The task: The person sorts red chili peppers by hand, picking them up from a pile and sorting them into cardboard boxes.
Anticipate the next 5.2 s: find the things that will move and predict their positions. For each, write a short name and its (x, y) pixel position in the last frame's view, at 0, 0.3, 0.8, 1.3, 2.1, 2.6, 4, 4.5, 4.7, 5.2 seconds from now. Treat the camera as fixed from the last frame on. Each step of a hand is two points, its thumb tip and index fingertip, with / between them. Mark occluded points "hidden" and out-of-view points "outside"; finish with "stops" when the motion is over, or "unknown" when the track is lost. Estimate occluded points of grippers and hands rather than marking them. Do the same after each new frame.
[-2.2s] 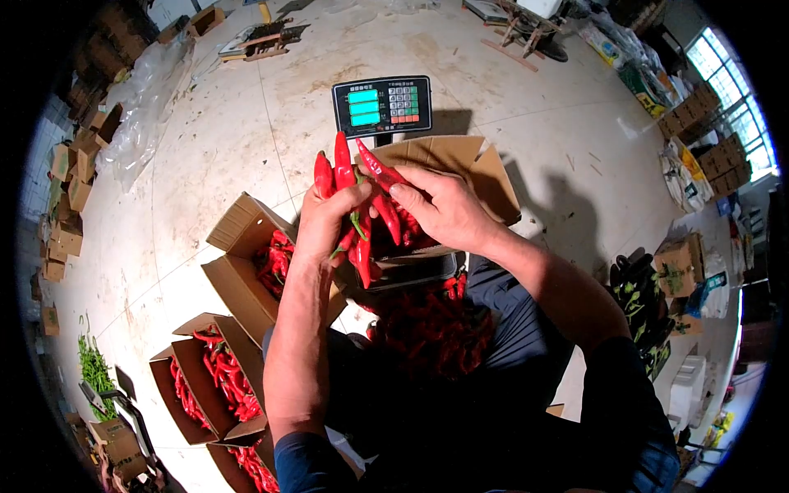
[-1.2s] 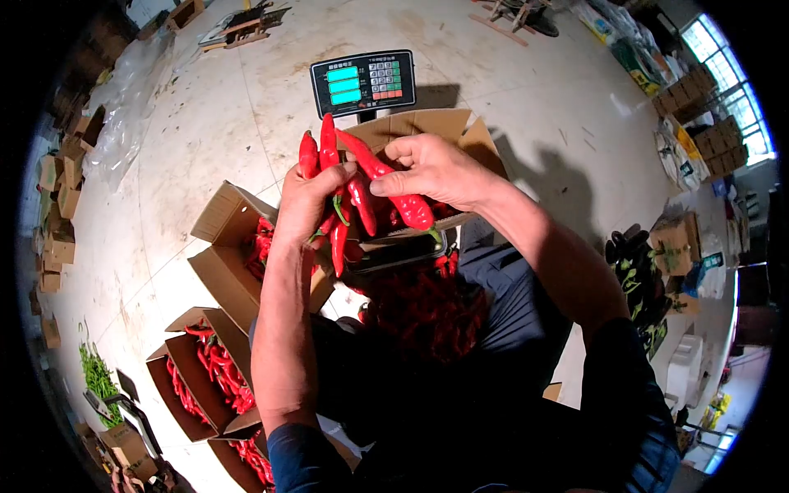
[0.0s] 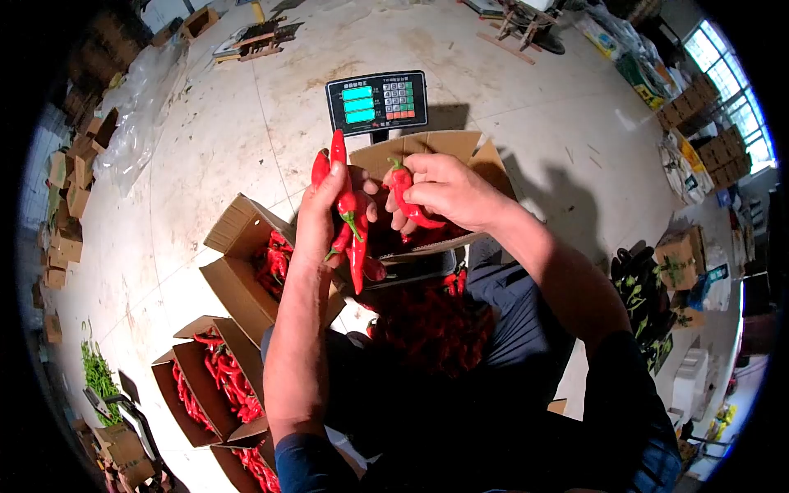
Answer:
bunch of red chili peppers: (344, 210) (348, 212) (358, 216) (353, 224) (349, 230) (368, 191) (346, 240) (331, 234) (341, 233) (349, 240)
curved red chili pepper: (407, 201) (403, 204) (425, 172) (416, 189) (427, 189) (441, 174) (466, 167) (435, 168) (412, 202) (398, 199)
long red chili pepper: (341, 175) (348, 180) (367, 181) (371, 166) (371, 180) (369, 177) (415, 161) hidden hidden hidden
long red chili pepper: (357, 253) (360, 256) (366, 259) (368, 248) (365, 248) hidden (349, 244) (331, 234) (344, 231) (363, 207)
slender red chili pepper: (320, 173) (326, 173) (340, 173) (332, 176) (328, 176) hidden (334, 234) (315, 223) (327, 220) (332, 218)
left hand: (336, 163)/(365, 177) (334, 162)/(366, 184) (358, 178)/(378, 190) (365, 175)/(377, 173) (371, 184)/(373, 182) (391, 211)/(375, 193) (340, 163)/(354, 163) (312, 174)/(322, 161) (320, 172)/(332, 162) (316, 159)/(328, 141)
right hand: (404, 194)/(390, 189) (395, 196)/(381, 188) (386, 186)/(391, 183) (386, 200)/(385, 199) (396, 202)/(392, 204) (401, 190)/(406, 179) (439, 131)/(435, 132) (429, 169)/(425, 156) (376, 220)/(380, 212) (372, 215)/(377, 215)

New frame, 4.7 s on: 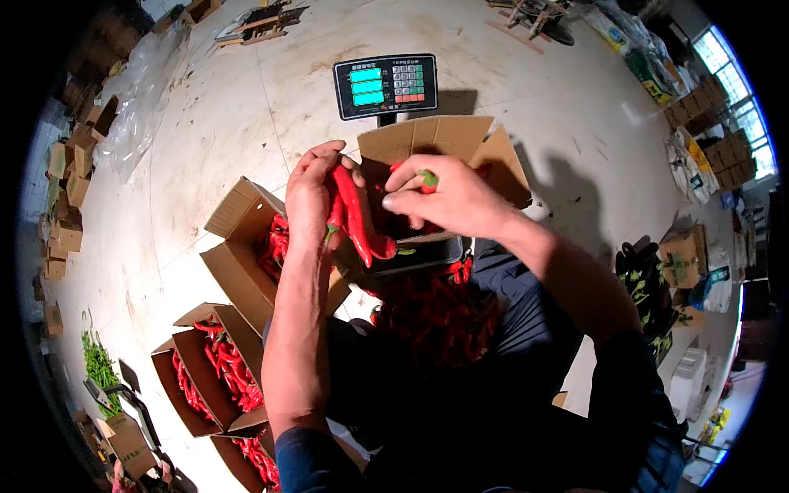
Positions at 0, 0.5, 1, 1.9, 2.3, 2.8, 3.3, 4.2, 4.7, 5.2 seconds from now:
bunch of red chili peppers: (350, 217) (358, 224) (339, 239) (367, 239) (348, 214) (378, 240) (378, 249) (362, 225) (366, 181) (378, 165)
curved red chili pepper: (427, 186) (412, 183) (436, 175) (427, 179) (441, 171) (432, 173) (444, 190) (432, 183) (427, 202) (445, 192)
long red chili pepper: (354, 216) (375, 191) (386, 161) (378, 163) (405, 167) hidden hidden hidden hidden hidden
slender red chili pepper: (335, 203) (340, 202) (327, 211) (351, 209) (335, 186) (375, 146) (375, 152) (401, 169) hidden hidden
left hand: (329, 153)/(342, 142) (325, 139)/(337, 121) (314, 160)/(288, 128) (342, 141)/(352, 143) (258, 151)/(329, 130) (330, 145)/(359, 127) (363, 152)/(377, 138) (260, 153)/(326, 125) (265, 152)/(322, 123) (364, 161)/(363, 147)
right hand: (388, 204)/(392, 196) (385, 199)/(390, 199) (403, 171)/(393, 171) (396, 189)/(392, 178) (414, 181)/(418, 157) (401, 171)/(398, 158) (414, 158)/(407, 175) (405, 193)/(414, 172) (393, 203)/(390, 190) (413, 158)/(411, 187)

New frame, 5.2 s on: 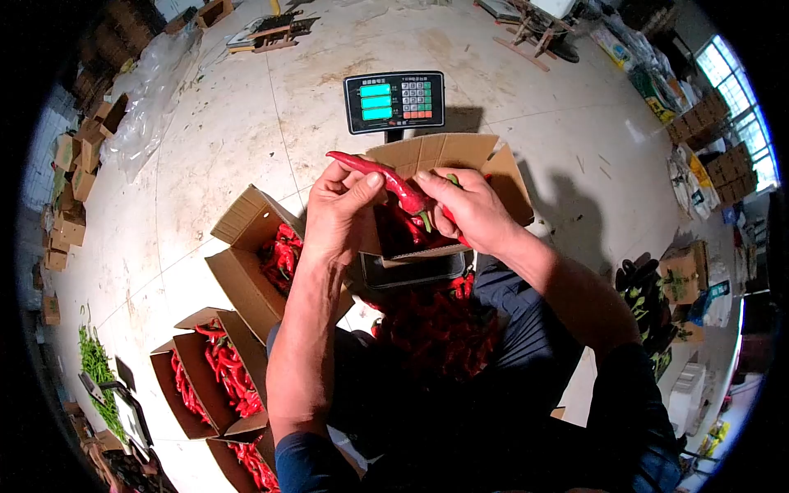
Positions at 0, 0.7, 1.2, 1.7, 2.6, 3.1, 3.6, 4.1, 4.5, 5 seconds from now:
curved red chili pepper: (451, 210) (467, 183) (437, 240) (434, 269) (423, 297) (391, 229) (418, 224) (448, 223) (459, 267) (464, 204)
orange-green chili pepper: hidden hidden hidden hidden hidden (269, 239) (383, 203) (409, 188) (406, 216) (390, 195)
thick red chili pepper: hidden hidden hidden hidden hidden (228, 194) (317, 182) (320, 172) (339, 175) (325, 171)
bunch of red chili peppers: hidden hidden hidden hidden (259, 240) (228, 220) (319, 200) (314, 190) (330, 192) (318, 188)
left hand: (375, 177)/(374, 162) (124, 266)/(116, 251) (301, 266)/(270, 248) (298, 264)/(274, 244) (260, 249)/(251, 236) (238, 231)/(238, 178) (352, 193)/(329, 144) (345, 184)/(331, 156) (376, 204)/(365, 169) (348, 182)/(343, 175)
right hand: (423, 175)/(419, 204) (449, 184)/(455, 167) (416, 242)/(413, 225) (413, 275)/(409, 255) (409, 301)/(401, 280) (363, 241)/(365, 240) (370, 220)/(377, 223) (417, 179)/(400, 191) (409, 193)/(400, 226) (427, 178)/(416, 183)

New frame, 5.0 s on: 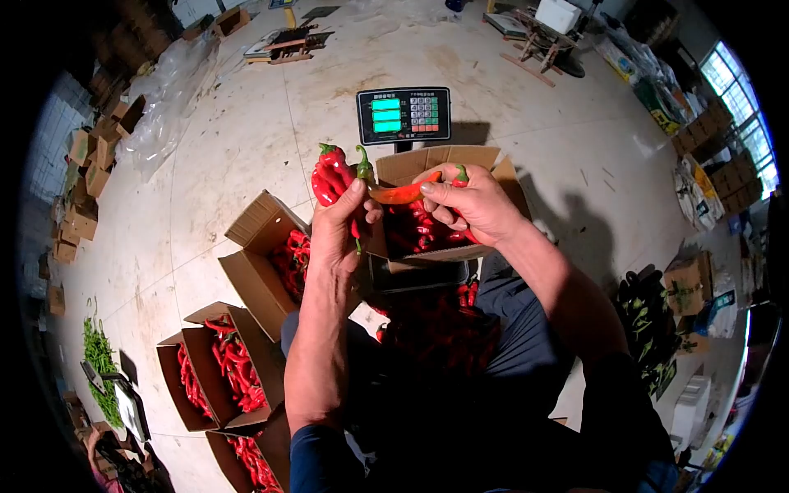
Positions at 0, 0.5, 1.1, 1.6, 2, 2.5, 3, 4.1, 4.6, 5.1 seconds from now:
curved red chili pepper: (460, 203) (476, 200) (443, 184) (450, 186) (463, 175) (470, 176) (468, 168) (456, 172) (475, 159) (476, 179)
orange-green chili pepper: (394, 195) (414, 183) hidden hidden hidden hidden hidden hidden hidden hidden
thick red chili pepper: (338, 173) (338, 167) (371, 179) (414, 190) (429, 170) (426, 179) (436, 159) hidden hidden hidden
bunch of red chili peppers: (332, 187) (328, 185) (348, 193) (384, 201) (374, 196) (376, 200) (382, 196) (397, 199) (358, 186) (349, 185)
bent red chili pepper: hidden hidden hidden hidden hidden hidden hidden (421, 195) (422, 169) (413, 168)
left hand: (358, 182)/(354, 177) (357, 186)/(348, 159) (372, 191)/(378, 171) (404, 198)/(418, 195) (416, 205)/(405, 195) (398, 199)/(403, 193) (420, 207)/(413, 196) (424, 210)/(422, 201) (370, 179)/(395, 175) (379, 184)/(390, 173)
right hand: (427, 180)/(418, 185) (449, 169)/(442, 177) (413, 191)/(414, 184) (418, 189)/(410, 179) (427, 176)/(425, 166) (442, 174)/(422, 151) (429, 165)/(432, 147) (420, 178)/(422, 177) (445, 154)/(443, 163) (445, 151)/(439, 157)

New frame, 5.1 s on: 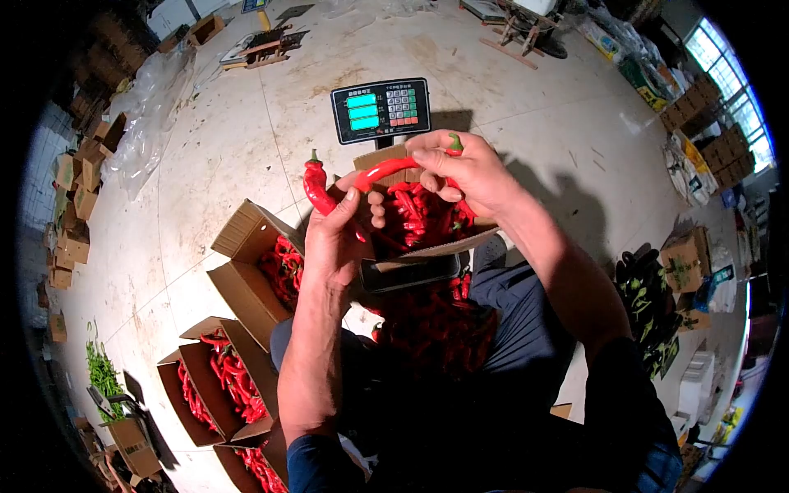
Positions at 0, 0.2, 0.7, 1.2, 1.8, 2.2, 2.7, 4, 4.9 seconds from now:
curved red chili pepper: (454, 175) (455, 197) (451, 168) (439, 189) (451, 168) (447, 167) (440, 181) (449, 171) (436, 208)
bunch of red chili peppers: (320, 192) (321, 194) (311, 190) (315, 191) (375, 193) (389, 189) (373, 178) (383, 174) hidden
left hand: (351, 189)/(364, 175) (363, 189)/(361, 170) (345, 183)/(333, 156) (351, 184)/(351, 164) (365, 212)/(367, 192) (384, 207)/(351, 172) (362, 190)/(360, 175) (347, 191)/(343, 180) (167, 262)/(168, 252)
right hand: (418, 148)/(413, 154) (420, 147)/(413, 168) (411, 174)/(405, 165) (405, 202)/(393, 184) (412, 182)/(418, 170) (409, 179)/(410, 163) (411, 188)/(406, 163) (416, 179)/(415, 178) (423, 220)/(441, 212)

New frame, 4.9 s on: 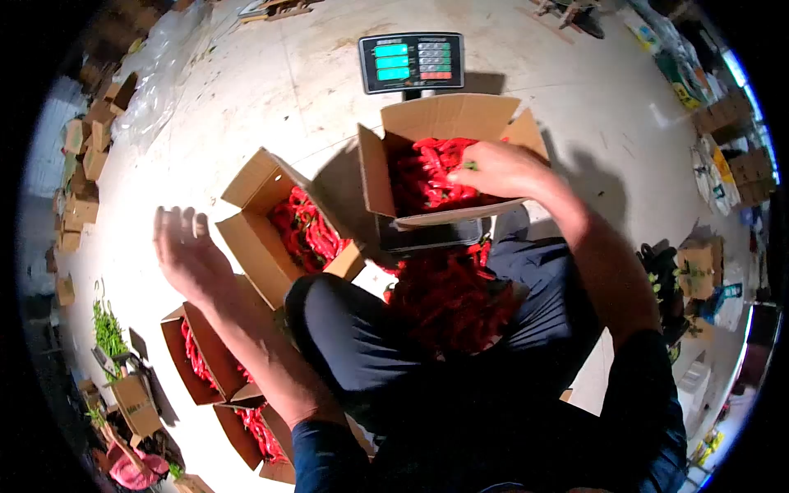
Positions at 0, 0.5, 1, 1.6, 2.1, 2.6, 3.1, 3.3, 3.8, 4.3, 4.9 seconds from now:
curved red chili pepper: (470, 168) (480, 194) hidden hidden hidden hidden hidden hidden (460, 238) (452, 238) (440, 238)
handful of red chili peppers: hidden hidden hidden hidden hidden hidden hidden hidden hidden (316, 239) (267, 217)
left hand: (166, 215)/(169, 204) (316, 236)/(299, 234) (348, 241)/(313, 222) (327, 265)/(334, 254) (304, 233)/(298, 238) (302, 232)/(288, 230) (345, 237)/(314, 226) (341, 237)/(317, 223) (330, 238)/(312, 230) (326, 238)/(307, 233) (268, 207)/(267, 197)
right hand: (455, 179)/(474, 173) (454, 201)/(456, 181) (447, 226)/(442, 196) (443, 229)/(439, 204) (444, 231)/(437, 206) (445, 241)/(441, 211) (445, 246)/(438, 215) (437, 247)/(434, 217) (438, 250)/(437, 221) (433, 249)/(433, 222) (423, 248)/(418, 224)

